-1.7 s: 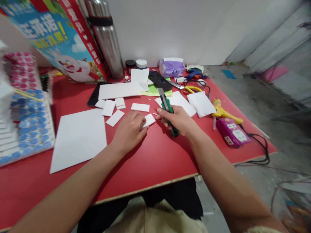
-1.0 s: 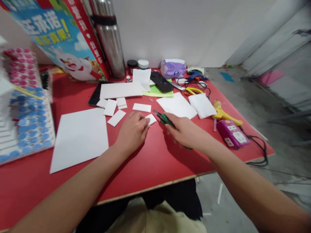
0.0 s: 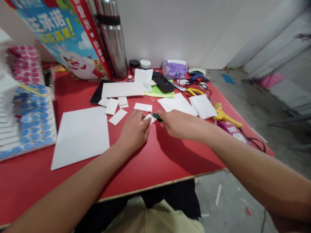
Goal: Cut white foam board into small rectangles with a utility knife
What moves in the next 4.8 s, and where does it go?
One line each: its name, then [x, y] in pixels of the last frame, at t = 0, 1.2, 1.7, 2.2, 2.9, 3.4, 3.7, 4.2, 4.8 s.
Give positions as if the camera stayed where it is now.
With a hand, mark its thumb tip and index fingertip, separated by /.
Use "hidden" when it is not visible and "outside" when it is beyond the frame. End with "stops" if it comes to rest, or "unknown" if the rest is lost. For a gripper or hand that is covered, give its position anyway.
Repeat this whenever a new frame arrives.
green utility knife: [157, 117] [162, 111] [165, 131] [244, 154] [149, 101] [162, 95] [161, 95] [158, 98] [165, 93]
small white foam rectangle: [150, 118] [140, 112] [138, 112] [137, 109] [119, 98] [122, 99] [115, 98] [130, 101] [141, 109]
small white foam rectangle: [143, 107] [143, 107] [143, 107] [143, 107] [142, 107] [149, 101] [149, 102] [147, 108] [149, 113]
left hand: [150, 123]/[149, 124] [140, 115]/[139, 110] [136, 114]/[137, 113] [136, 113]/[137, 105] [122, 101]/[119, 91] [126, 103]/[123, 92] [120, 98]/[118, 86] [134, 105]/[130, 92] [140, 108]/[144, 104]
right hand: [166, 124]/[162, 124] [154, 122]/[165, 114] [168, 137]/[168, 134] [231, 166]/[238, 170] [148, 111]/[152, 109] [156, 107]/[160, 104] [157, 107]/[160, 104] [156, 111]/[159, 107] [154, 104]/[159, 102]

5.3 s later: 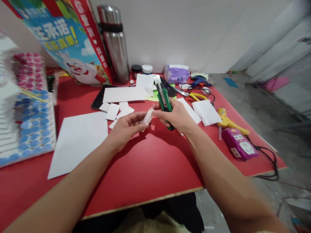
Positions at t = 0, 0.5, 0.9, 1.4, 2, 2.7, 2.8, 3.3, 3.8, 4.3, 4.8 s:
green utility knife: [164, 102] [159, 103] [154, 105] [164, 104] [161, 108] [161, 110] [162, 109] [162, 108] [166, 108] [157, 112] [156, 115]
small white foam rectangle: [147, 117] [144, 117] [146, 119] [149, 114] [150, 119] [149, 117] [149, 117] [152, 127] [151, 119] [147, 124] [148, 124]
small white foam rectangle: [149, 116] [146, 116] [146, 118] [149, 115] [150, 119] [149, 117] [149, 117] [152, 128] [151, 119] [147, 125] [148, 125]
left hand: [151, 124]/[150, 113] [149, 122]/[147, 111] [142, 118]/[147, 117] [142, 113]/[145, 111] [147, 122]/[149, 125] [145, 118]/[151, 120] [147, 119]/[149, 121] [151, 131]/[147, 133] [146, 120]/[142, 116] [148, 127]/[148, 124] [146, 127]/[147, 125]
right hand: [150, 111]/[158, 108] [148, 115]/[154, 112] [146, 117]/[149, 109] [152, 111]/[158, 107] [152, 115]/[159, 111] [150, 113]/[155, 110] [150, 113]/[156, 109] [156, 124]/[164, 118] [153, 114]/[163, 113] [143, 121]/[156, 120] [146, 118]/[155, 121]

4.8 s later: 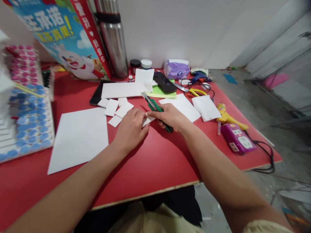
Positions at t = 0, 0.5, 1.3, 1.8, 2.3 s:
green utility knife: [156, 110] [164, 102] [159, 117] [156, 116] [163, 123]
right hand: [145, 113]/[155, 116] [159, 105]/[163, 108] [165, 122]/[161, 122] [165, 123]/[162, 125] [176, 131]/[169, 129]

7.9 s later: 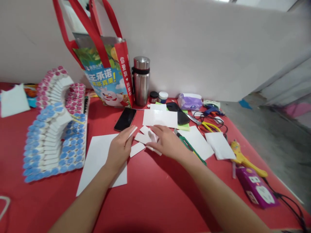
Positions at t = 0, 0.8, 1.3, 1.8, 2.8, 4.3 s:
bunch of small white foam pieces: [146, 138] [139, 140] [143, 136] [139, 136] [139, 143] [139, 134]
left hand: [133, 135]/[138, 128] [136, 149]/[136, 142] [136, 142]/[139, 137] [134, 135]/[139, 137] [140, 136]/[146, 135] [129, 127]/[145, 125]
right hand: [150, 141]/[150, 127] [147, 144]/[138, 126] [153, 142]/[145, 128] [138, 140]/[136, 123] [138, 148]/[135, 129] [137, 141]/[140, 139]

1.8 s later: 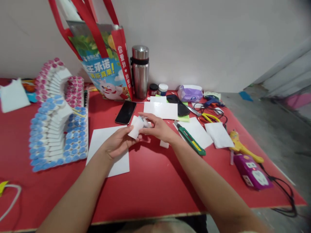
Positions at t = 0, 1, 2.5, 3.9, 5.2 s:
green utility knife: [190, 139] [190, 139] [190, 139] [190, 139] [190, 149]
small white foam rectangle: hidden hidden hidden [126, 113] [144, 130]
bunch of small white foam pieces: [139, 126] [140, 134] [140, 125] stops
left hand: [135, 126]/[140, 128] [141, 127]/[147, 126] [130, 118]/[146, 116] [133, 122]/[128, 115] [153, 144]/[158, 139]
right hand: [140, 131]/[137, 114] [140, 138]/[136, 120] [138, 132]/[141, 130] [163, 142]/[164, 135] [189, 153]/[199, 149]

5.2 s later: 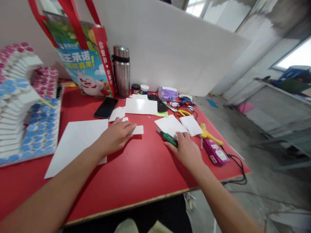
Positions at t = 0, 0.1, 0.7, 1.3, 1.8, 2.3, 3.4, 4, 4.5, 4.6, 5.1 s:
green utility knife: [169, 138] [169, 137] [181, 143] [173, 131] [166, 121] [166, 121] [174, 117] [177, 117] [186, 116] [186, 115] [176, 119]
small white foam rectangle: [124, 120] [124, 120] [134, 121] [137, 126] [122, 121] [123, 123] [127, 128] [126, 128] [122, 124] stops
square white foam board: [171, 127] [171, 127] [165, 137] [155, 141] [146, 121] [145, 125] [152, 130] [152, 124] [154, 134] [154, 134] [151, 135]
left hand: [133, 134]/[139, 129] [133, 133]/[137, 127] [135, 127]/[136, 118] [141, 130]/[140, 133] [133, 125]/[129, 125] [134, 125]/[127, 134] [140, 133]/[128, 138] [138, 131]/[133, 134] [134, 126]/[134, 121] stops
right hand: [167, 142]/[176, 138] [170, 143]/[176, 140] [180, 146]/[178, 140] [166, 136]/[174, 137] [158, 124]/[165, 128] [160, 124]/[165, 128] [164, 120]/[171, 126] [166, 123]/[173, 123] [170, 127]/[172, 126] [170, 125]/[171, 123] [163, 126]/[167, 126]

